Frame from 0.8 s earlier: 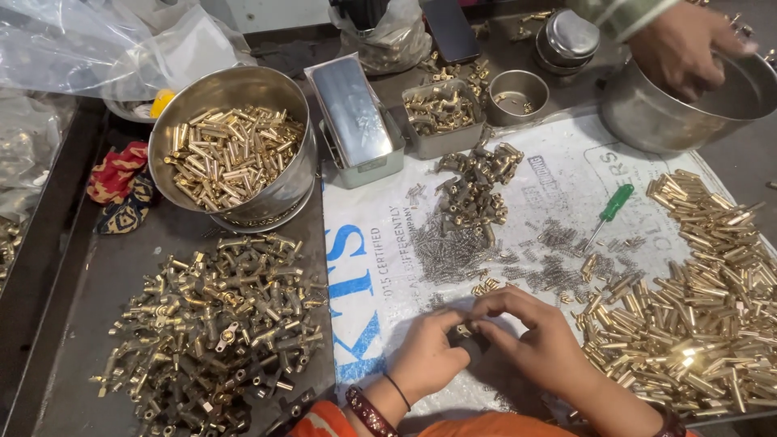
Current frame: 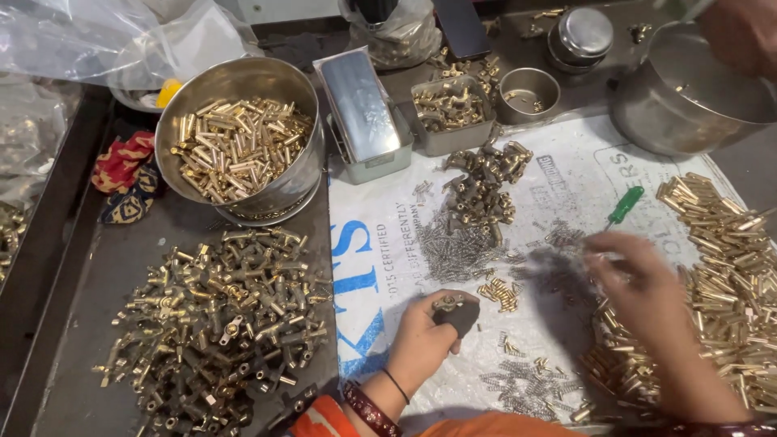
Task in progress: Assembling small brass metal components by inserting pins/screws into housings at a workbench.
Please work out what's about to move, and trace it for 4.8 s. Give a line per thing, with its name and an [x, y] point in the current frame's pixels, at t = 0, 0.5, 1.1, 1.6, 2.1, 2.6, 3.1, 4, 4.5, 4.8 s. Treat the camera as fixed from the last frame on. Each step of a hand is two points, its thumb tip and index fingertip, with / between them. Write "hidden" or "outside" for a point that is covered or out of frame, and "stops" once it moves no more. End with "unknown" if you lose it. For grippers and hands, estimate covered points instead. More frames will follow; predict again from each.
small brass housing: [447, 306] [438, 305] [464, 321] [471, 325] [445, 319] [439, 316] [451, 332] hidden hidden hidden
left hand: [456, 327]/[475, 301] [442, 326]/[465, 299] [464, 343]/[478, 314] [468, 348]/[479, 329] [450, 300]/[463, 319] [426, 274]/[452, 317] [444, 304]/[460, 313] [215, 294]/[191, 275] [289, 345]/[285, 293] [283, 387]/[290, 335]
right hand: [589, 263]/[584, 248] [674, 276]/[683, 267] [494, 301]/[488, 292] [493, 315]/[487, 301] [516, 283]/[511, 273] [487, 332]/[480, 310] [466, 325]/[464, 313] [711, 290]/[702, 238] [693, 277]/[673, 261] [706, 301]/[683, 281]

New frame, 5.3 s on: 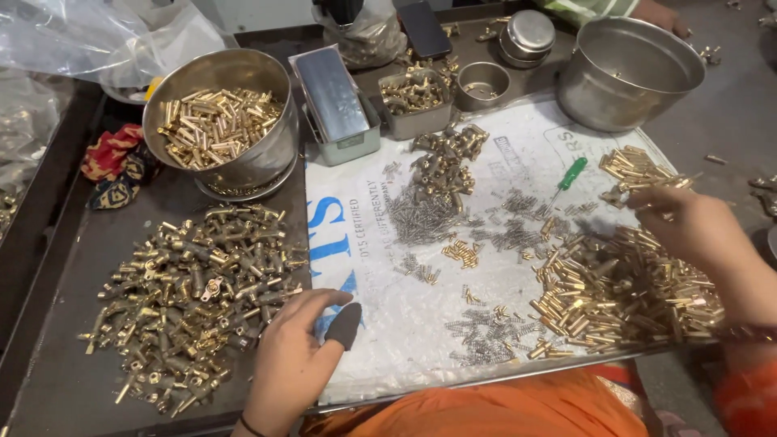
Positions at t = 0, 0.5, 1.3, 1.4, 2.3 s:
small brass housing: hidden hidden [452, 266] [440, 265] [477, 285]
left hand: [332, 337]/[342, 300] [410, 343]/[412, 318] [457, 284]/[477, 263] [449, 281]/[467, 263] [465, 302]/[480, 277]
right hand: [638, 218]/[630, 203] [613, 211]/[617, 204] [548, 250]/[542, 233] [542, 254]/[540, 242] [518, 276]/[514, 260]

